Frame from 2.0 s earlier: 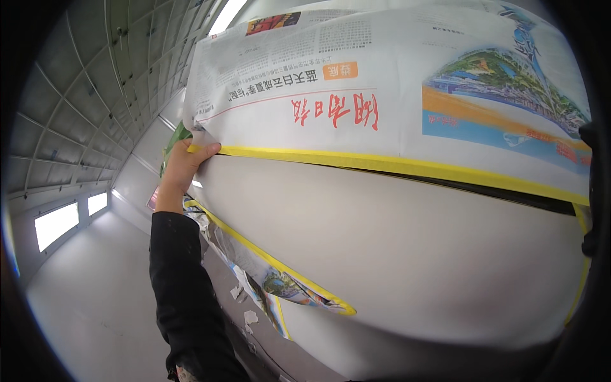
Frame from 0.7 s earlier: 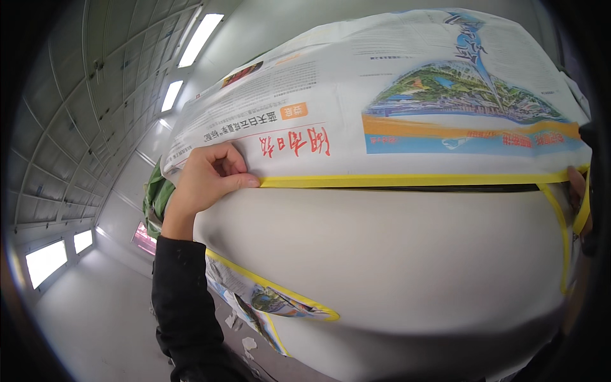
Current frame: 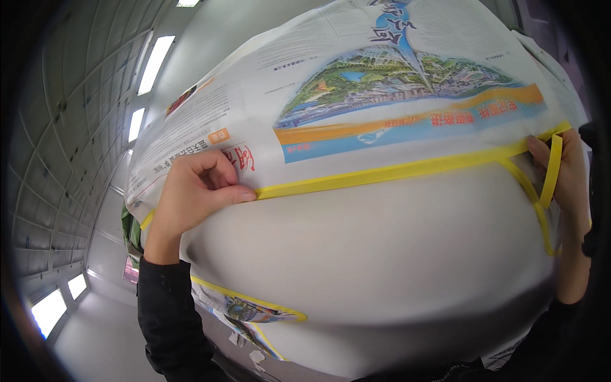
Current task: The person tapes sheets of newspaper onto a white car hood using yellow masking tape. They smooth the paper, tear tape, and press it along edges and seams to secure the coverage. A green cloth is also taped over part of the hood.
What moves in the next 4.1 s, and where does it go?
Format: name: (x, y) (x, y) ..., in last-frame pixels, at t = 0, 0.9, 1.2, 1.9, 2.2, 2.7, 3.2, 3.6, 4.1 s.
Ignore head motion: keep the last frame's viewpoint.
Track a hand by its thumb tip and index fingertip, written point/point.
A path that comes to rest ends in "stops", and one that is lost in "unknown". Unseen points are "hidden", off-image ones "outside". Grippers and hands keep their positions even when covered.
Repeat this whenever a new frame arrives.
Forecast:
newspaper sheet with landscape illustration: (267, 105) (278, 92) (285, 83) (325, 57) (334, 58) (335, 61) (277, 99) (281, 103) (265, 113)
yellow masking tape roll: (551, 172) (550, 167) (549, 168) (539, 164) (536, 164) (531, 164) (527, 158) (568, 151) (545, 167)
left hand: (248, 198)/(228, 188) (275, 189)/(256, 176) (303, 186)/(284, 169) (382, 169)/(368, 154) (411, 163)/(397, 151) (452, 155)/(439, 145) (474, 148)/(465, 132) (398, 159)/(390, 143) (168, 199)/(164, 201)
right hand: (529, 137)/(540, 136) (525, 135)/(527, 130) (527, 138)/(526, 130) (520, 136)/(521, 137) (521, 136)/(520, 135) (517, 136)/(520, 136) (516, 136)/(520, 123) (558, 121)/(559, 96) (534, 143)/(528, 119)

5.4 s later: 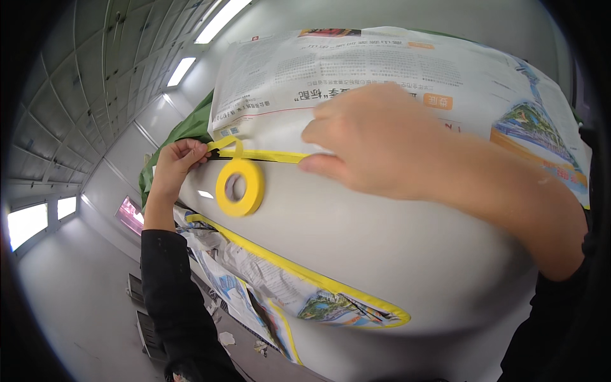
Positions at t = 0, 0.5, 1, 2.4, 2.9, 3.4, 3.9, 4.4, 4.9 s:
newspaper sheet with landscape illustration: (473, 95) (427, 83) (435, 91) (476, 94) (476, 95) (480, 94) (478, 88) (435, 81) (457, 96)
yellow masking tape roll: (240, 187) hidden hidden (352, 179) (352, 181) (350, 181) (344, 177) (301, 164) (522, 104)
right hand: (318, 171)/(332, 151) (253, 242)/(250, 233) (295, 193)/(296, 182) (317, 150)/(331, 141) (318, 148)/(332, 147) (318, 150)/(335, 151) (321, 151)/(328, 152) (288, 151)/(288, 142) unknown

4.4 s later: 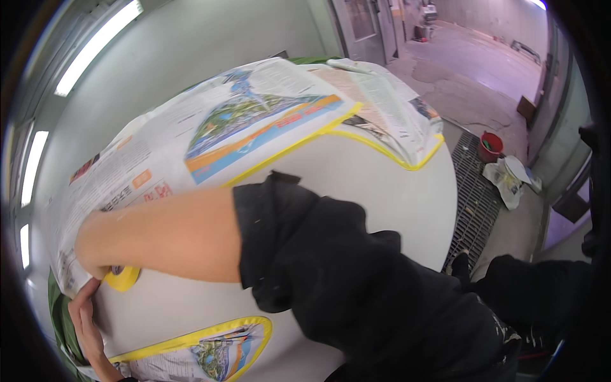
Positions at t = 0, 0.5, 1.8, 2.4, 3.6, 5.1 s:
newspaper sheet with landscape illustration: (172, 143) (179, 146) (179, 146) (152, 158) (157, 153) (157, 153)
yellow masking tape roll: (121, 275) (129, 152) (445, 108) (380, 70) (400, 117) (434, 180)
left hand: (86, 296)/(92, 284) (113, 268)/(116, 252) (259, 93)/(256, 96) (232, 86)/(228, 89) (270, 78)/(251, 89) (424, 155)/(400, 149)
right hand: (107, 271)/(105, 265) (102, 106)/(103, 122) (459, 137)/(446, 91) (396, 89)/(377, 53) (413, 119)/(385, 107) (445, 180)/(428, 165)

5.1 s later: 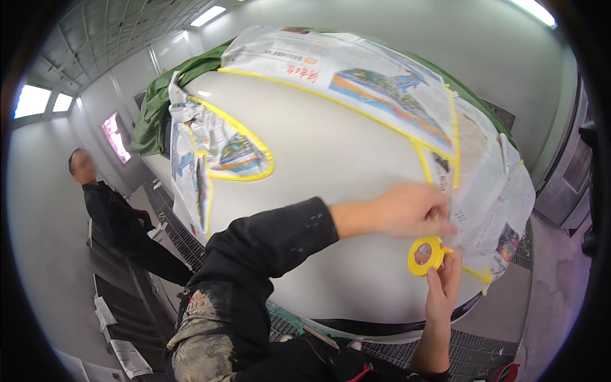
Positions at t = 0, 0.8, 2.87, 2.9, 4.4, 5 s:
yellow masking tape roll: (426, 256) (238, 163) (212, 280) (211, 286) outside outside
left hand: (442, 231)/(438, 209) (237, 156)/(243, 151) (192, 244)/(190, 241) (184, 259)/(182, 257) unknown
right hand: (430, 269)/(438, 245) (239, 174)/(226, 129) (210, 268)/(209, 271) (208, 274)/(207, 278) outside outside

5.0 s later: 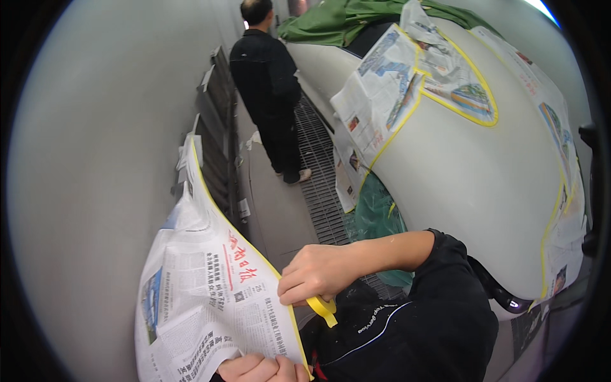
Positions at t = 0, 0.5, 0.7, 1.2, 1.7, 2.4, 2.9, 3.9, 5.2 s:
yellow masking tape roll: (321, 307) (356, 202) (375, 171) (358, 80) (460, 77) (563, 103) (491, 39) outside (566, 142)
newspaper sheet with dark colorful photo: (210, 301) (339, 51) (323, 46) (310, 41) (396, 34) (437, 31) (386, 27) (310, 41) (503, 23)
left hand: (302, 367)/(298, 370) (332, 170)/(332, 159) (356, 125)/(358, 116) (339, 53)/(336, 34) (387, 57)/(401, 64) (381, 23)/(376, 13) (305, 39)/(315, 32) (246, 78)/(248, 74) outside
right hand: (301, 302)/(294, 299) (340, 203)/(335, 196) (359, 167)/(357, 158) (348, 72)/(358, 77) outside/(487, 6) (561, 93)/(565, 105) outside outside (566, 127)/(569, 134)

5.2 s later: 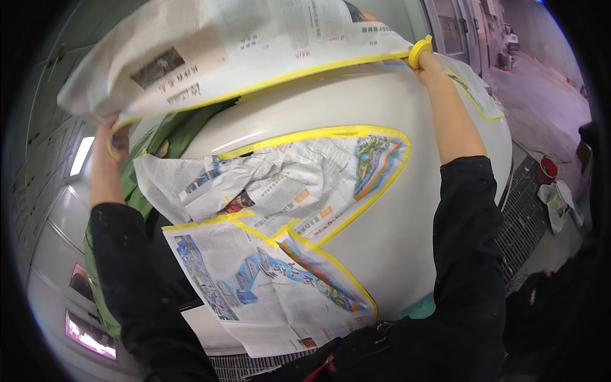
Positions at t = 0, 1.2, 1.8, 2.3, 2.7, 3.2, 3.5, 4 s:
yellow masking tape roll: (419, 53) (397, 20) (437, 68) (329, 11) (342, 40) (327, 148) (307, 186) (307, 196)
newspaper sheet with dark colorful photo: (234, 48) (206, 63) (275, 6) (157, 50) (170, 85) (180, 137) (176, 147) (174, 151)
left hand: (115, 116)/(117, 118) (111, 166)/(117, 160) (132, 54)/(136, 64) (71, 171)/(70, 180) (85, 197)/(87, 208) (85, 191)/(68, 190) (203, 203)/(206, 181) (213, 213)/(209, 184)
right hand: (408, 43)/(408, 44) (386, 10)/(390, 11) (428, 48)/(424, 42) (311, 0)/(307, 2) (314, 29)/(314, 33) (302, 125)/(302, 132) (291, 158)/(288, 167) (291, 180)/(295, 191)

